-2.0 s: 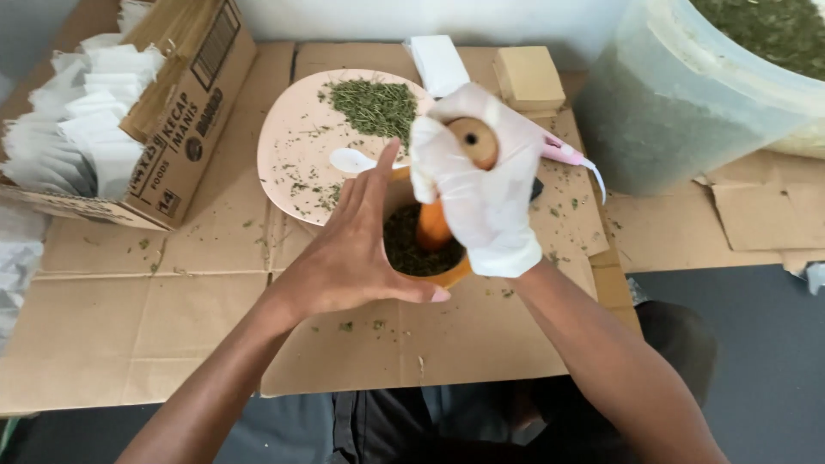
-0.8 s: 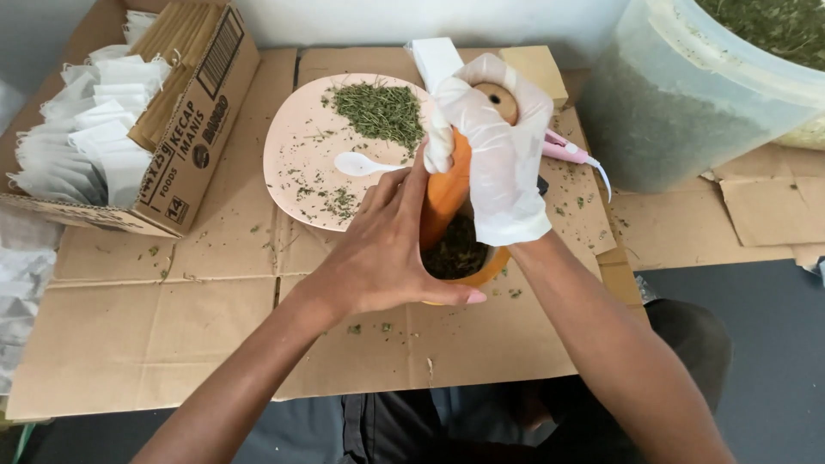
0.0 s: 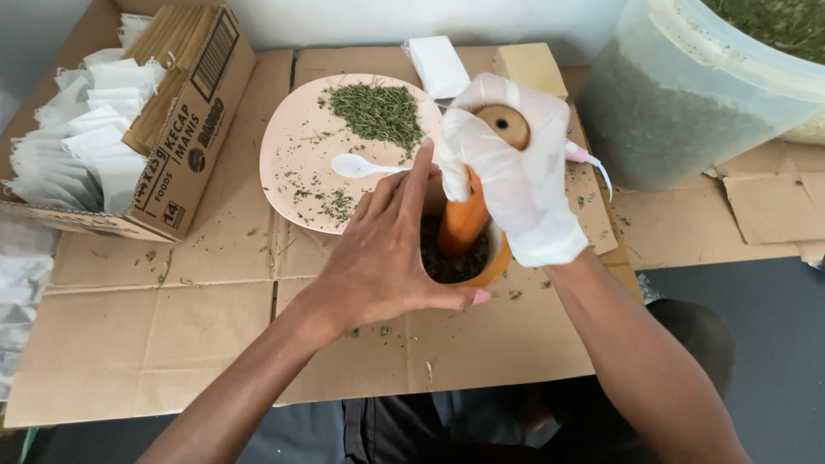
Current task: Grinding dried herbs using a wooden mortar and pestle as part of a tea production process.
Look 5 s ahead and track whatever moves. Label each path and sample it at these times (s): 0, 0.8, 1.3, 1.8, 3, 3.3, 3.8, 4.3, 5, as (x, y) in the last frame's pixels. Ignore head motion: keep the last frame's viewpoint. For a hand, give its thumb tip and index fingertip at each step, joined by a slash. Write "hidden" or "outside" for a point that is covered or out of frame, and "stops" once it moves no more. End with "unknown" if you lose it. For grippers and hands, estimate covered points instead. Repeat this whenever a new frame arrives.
orange wooden pestle: (474, 193) (481, 241) (467, 210) (484, 213) (458, 181) (481, 217) (452, 182) (529, 199) (507, 214)
left hand: (491, 307)/(424, 141) (476, 296)/(436, 146) (491, 289)/(429, 142) (451, 321)/(454, 153) (474, 307)/(428, 143) (476, 308)/(429, 144) (468, 302)/(417, 152) (454, 343)/(444, 162) (478, 304)/(456, 145)
right hand: (444, 126)/(450, 151) (451, 207)/(458, 221) (446, 149)/(460, 172) (460, 166)/(468, 178) (443, 109)/(446, 131) (478, 155)/(485, 184) (417, 112)/(428, 133) (537, 98)/(550, 135) (488, 136)/(486, 164)

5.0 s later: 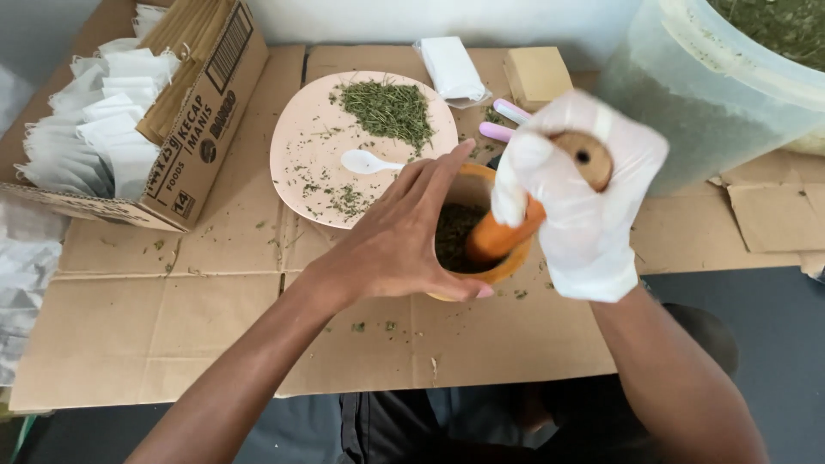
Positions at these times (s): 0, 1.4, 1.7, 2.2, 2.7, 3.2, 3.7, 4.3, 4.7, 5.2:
orange wooden pestle: (527, 209) (497, 194) (487, 181) (527, 204) (499, 194) (488, 158) (513, 153) (537, 179) (512, 164) (511, 173)
left hand: (489, 300)/(471, 143) (495, 294)/(462, 141) (494, 295)/(461, 131) (496, 293)/(458, 131) (494, 294)/(456, 132) (495, 292)/(455, 135) (493, 297)/(456, 139) (493, 291)/(461, 134) (495, 295)/(466, 135) (491, 293)/(458, 127)
right hand: (513, 131)/(507, 159) (465, 133)/(466, 155) (486, 95)/(482, 115) (503, 132)/(501, 171) (482, 127)/(481, 150) (501, 64)/(509, 83) (468, 54)/(477, 87) (548, 78)/(553, 113) (544, 78)/(547, 100) (527, 69)/(517, 119)

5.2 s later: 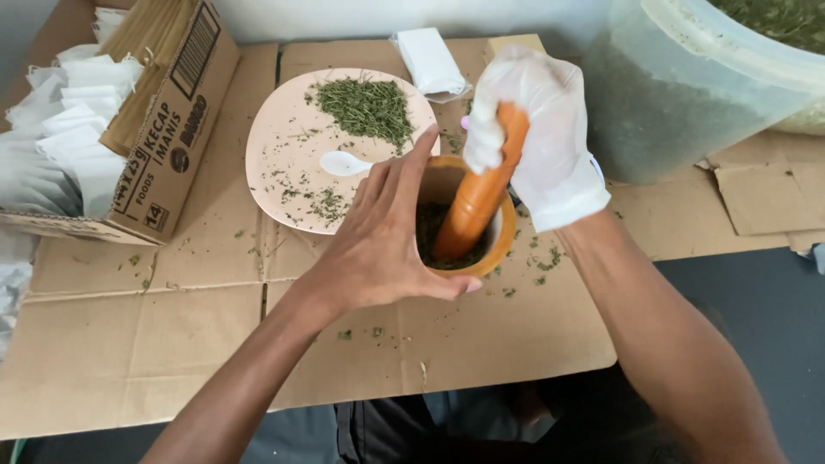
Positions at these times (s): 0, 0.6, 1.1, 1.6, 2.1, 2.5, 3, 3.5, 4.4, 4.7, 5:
orange wooden pestle: (486, 174) (456, 188) (474, 184) (474, 211) (465, 195) (479, 181) (485, 209) (467, 176) (477, 190) (471, 194) (456, 192)
orange wooden mortar: (456, 219) (451, 227) (457, 229) (452, 238) (448, 227) stops
left hand: (474, 296)/(431, 126) (483, 286)/(417, 130) (487, 287)/(434, 134) (470, 307)/(447, 140) (482, 277)/(411, 116) (484, 275)/(409, 119) (484, 276)/(413, 121) (485, 275)/(414, 122) (482, 276)/(413, 123) (479, 279)/(417, 126) (482, 276)/(412, 123)
right hand: (495, 65)/(488, 117) (444, 102)/(455, 146) (463, 93)/(468, 116) (451, 150)/(456, 153) (455, 110)/(466, 143) (454, 116)/(453, 132) (475, 131)/(475, 170) (470, 89)/(479, 124) (474, 111)/(488, 154) (459, 113)/(453, 134) (438, 117)/(455, 161)

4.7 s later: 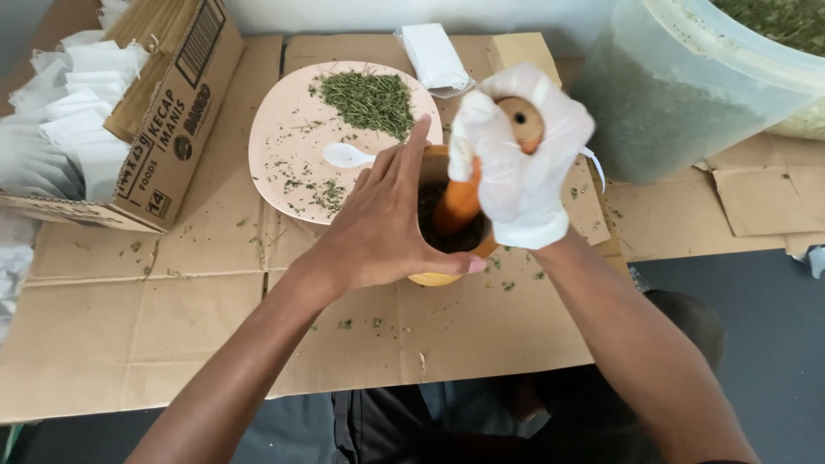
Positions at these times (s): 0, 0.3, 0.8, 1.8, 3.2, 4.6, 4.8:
orange wooden pestle: (478, 180) (463, 179) (470, 175) (464, 142) (465, 172) (456, 168) (490, 176)
left hand: (482, 269)/(424, 117) (485, 266)/(418, 114) (457, 290)/(461, 135) (487, 277)/(448, 146) (464, 282)/(441, 149) (467, 284)/(442, 139) (470, 283)/(443, 105)
right hand: (469, 99)/(461, 122) (448, 105)/(463, 148) (436, 117)/(444, 144) (456, 49)/(467, 74) (452, 91)/(466, 130) (424, 100)/(426, 123) (520, 94)/(521, 121)

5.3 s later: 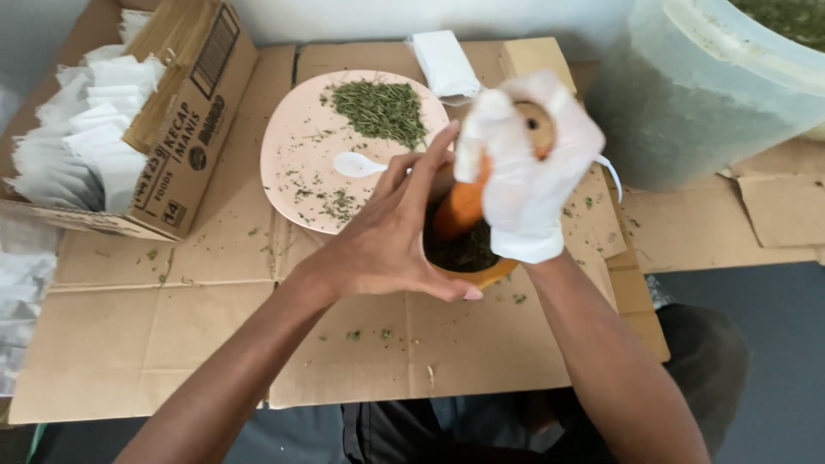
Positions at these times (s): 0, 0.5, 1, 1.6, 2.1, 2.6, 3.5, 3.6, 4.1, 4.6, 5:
orange wooden pestle: (485, 182) (492, 167) (487, 171) (489, 171) (506, 200) (465, 176) (471, 205) (454, 226) (482, 231) (506, 229) (499, 196)
left hand: (479, 307)/(450, 125) (476, 304)/(454, 125) (477, 302)/(463, 129) (478, 302)/(451, 145) (479, 304)/(453, 128) (486, 299)/(435, 136) (480, 304)/(477, 178) (474, 309)/(479, 207) (487, 307)/(469, 128) (494, 303)/(471, 124) (498, 299)/(475, 124)
right hand: (491, 95)/(475, 114) (485, 52)/(495, 120) (511, 84)/(506, 98) (475, 80)/(474, 103) (488, 121)/(492, 163) (453, 84)/(458, 117) (428, 131)/(437, 182) (409, 201)/(413, 228) (446, 180)/(438, 194) (474, 182)/(482, 198) (506, 124)/(508, 154)

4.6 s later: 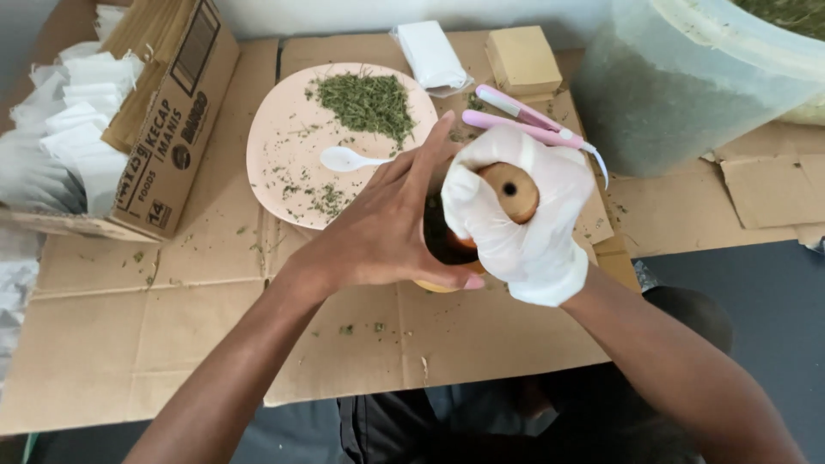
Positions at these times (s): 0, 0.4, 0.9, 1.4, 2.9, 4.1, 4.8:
orange wooden pestle: (486, 214) (479, 182) (478, 184) (500, 194) (492, 148) (484, 161) (431, 170)
left hand: (480, 290)/(451, 112) (484, 285)/(456, 113) (478, 293)/(441, 117) (468, 284)/(455, 118) (477, 287)/(454, 140) (463, 287)/(445, 143) (462, 288)/(466, 178)
right hand: (453, 167)/(462, 184) (483, 109)/(487, 139) (453, 110)/(458, 130) (495, 113)/(491, 156) (469, 33)/(465, 70) (451, 93)/(444, 117) (369, 107)/(392, 139)

